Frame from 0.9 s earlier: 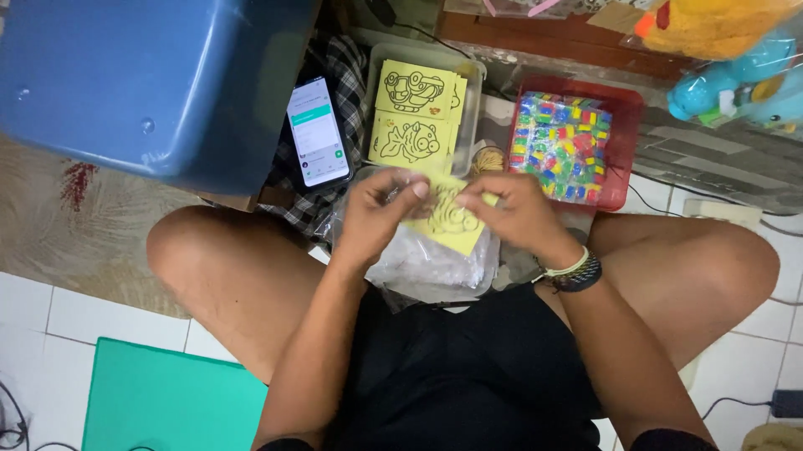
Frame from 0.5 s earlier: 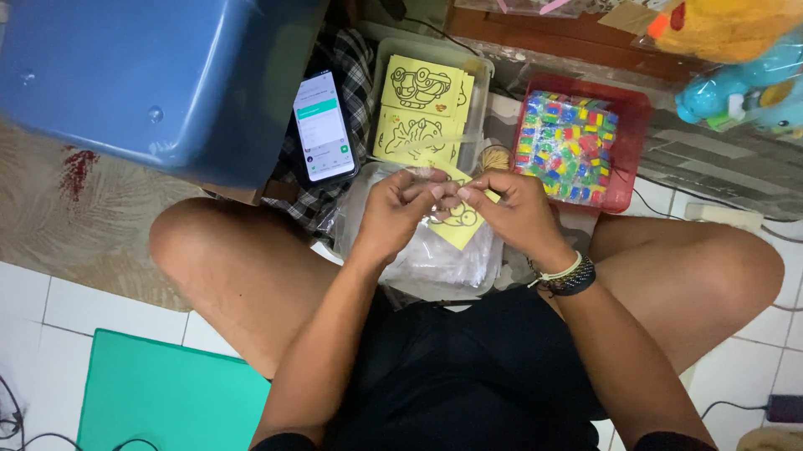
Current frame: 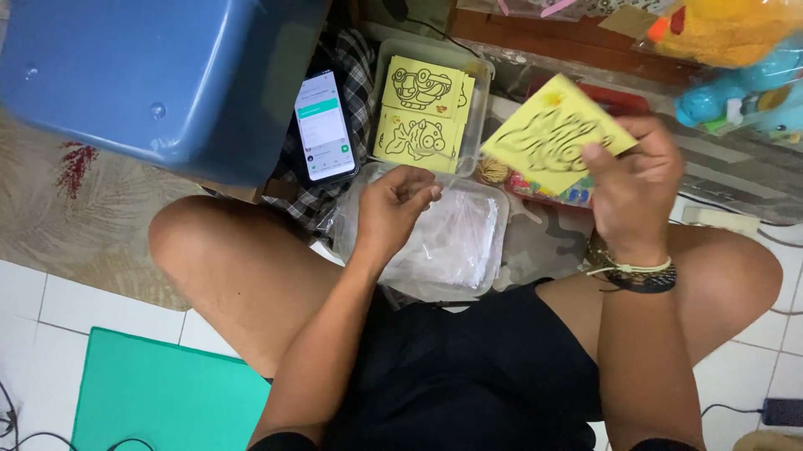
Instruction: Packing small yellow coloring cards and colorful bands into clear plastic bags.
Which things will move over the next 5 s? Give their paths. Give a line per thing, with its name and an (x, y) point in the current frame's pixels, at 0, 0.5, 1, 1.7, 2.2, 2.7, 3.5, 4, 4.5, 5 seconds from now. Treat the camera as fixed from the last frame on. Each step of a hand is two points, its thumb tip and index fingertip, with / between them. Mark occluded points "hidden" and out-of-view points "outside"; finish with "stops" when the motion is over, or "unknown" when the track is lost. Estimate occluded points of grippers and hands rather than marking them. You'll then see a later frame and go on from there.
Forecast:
yellow fish coloring card: (558, 135) (457, 207) (480, 211) (523, 167) (531, 164) (495, 197) (444, 228) (445, 225) (440, 179) (435, 177)
small clear plastic bag: (439, 182) (427, 200) (452, 203) (449, 195) (455, 213) (460, 218) (448, 212) (450, 212) (442, 164) (439, 159)
left hand: (435, 194)/(432, 181) (425, 173)/(431, 161) (468, 230)/(431, 132) (444, 200)/(448, 188) (457, 217)/(463, 202) (461, 222)/(463, 211) (455, 204)/(454, 190) (450, 202)/(449, 181) (434, 194)/(435, 181) (430, 189)/(423, 185)
right hand: (581, 153)/(605, 129) (468, 207)/(465, 191) (484, 198)/(482, 207) (541, 158)/(549, 128) (550, 152)/(563, 131) (521, 165)/(502, 144) (476, 204)/(468, 187) (472, 201)/(473, 195) (590, 119)/(595, 101) (556, 169)/(556, 158)

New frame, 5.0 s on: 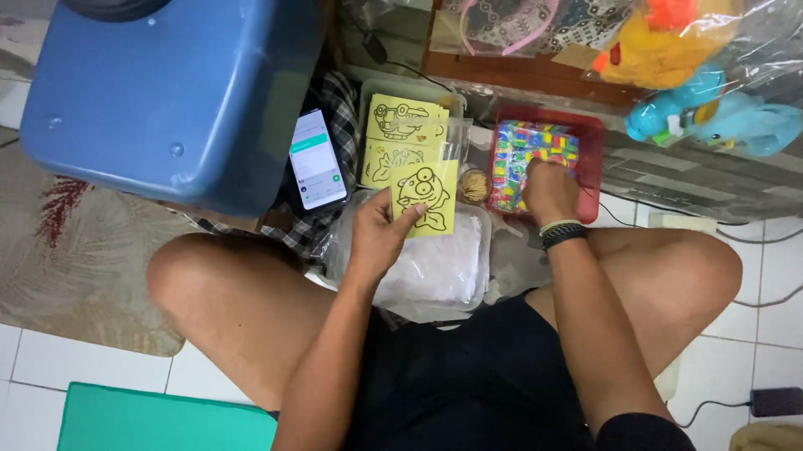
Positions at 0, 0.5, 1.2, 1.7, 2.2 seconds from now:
yellow fish coloring card: (424, 198) (424, 197) (458, 215) (458, 214) (457, 206)
small clear plastic bag: (427, 182) (425, 182) (462, 205) (463, 202) (464, 190)
multicolored band packet: hidden hidden (510, 166) (486, 180) (464, 216)
left hand: (420, 209)/(413, 206) (422, 209)/(415, 205) (448, 225)/(443, 220) (449, 225)/(445, 217) (451, 219)/(444, 216)
right hand: (534, 186)/(533, 177) (531, 186)/(529, 176) (510, 166)/(525, 161) (490, 192)/(495, 184) (499, 186)/(516, 135)

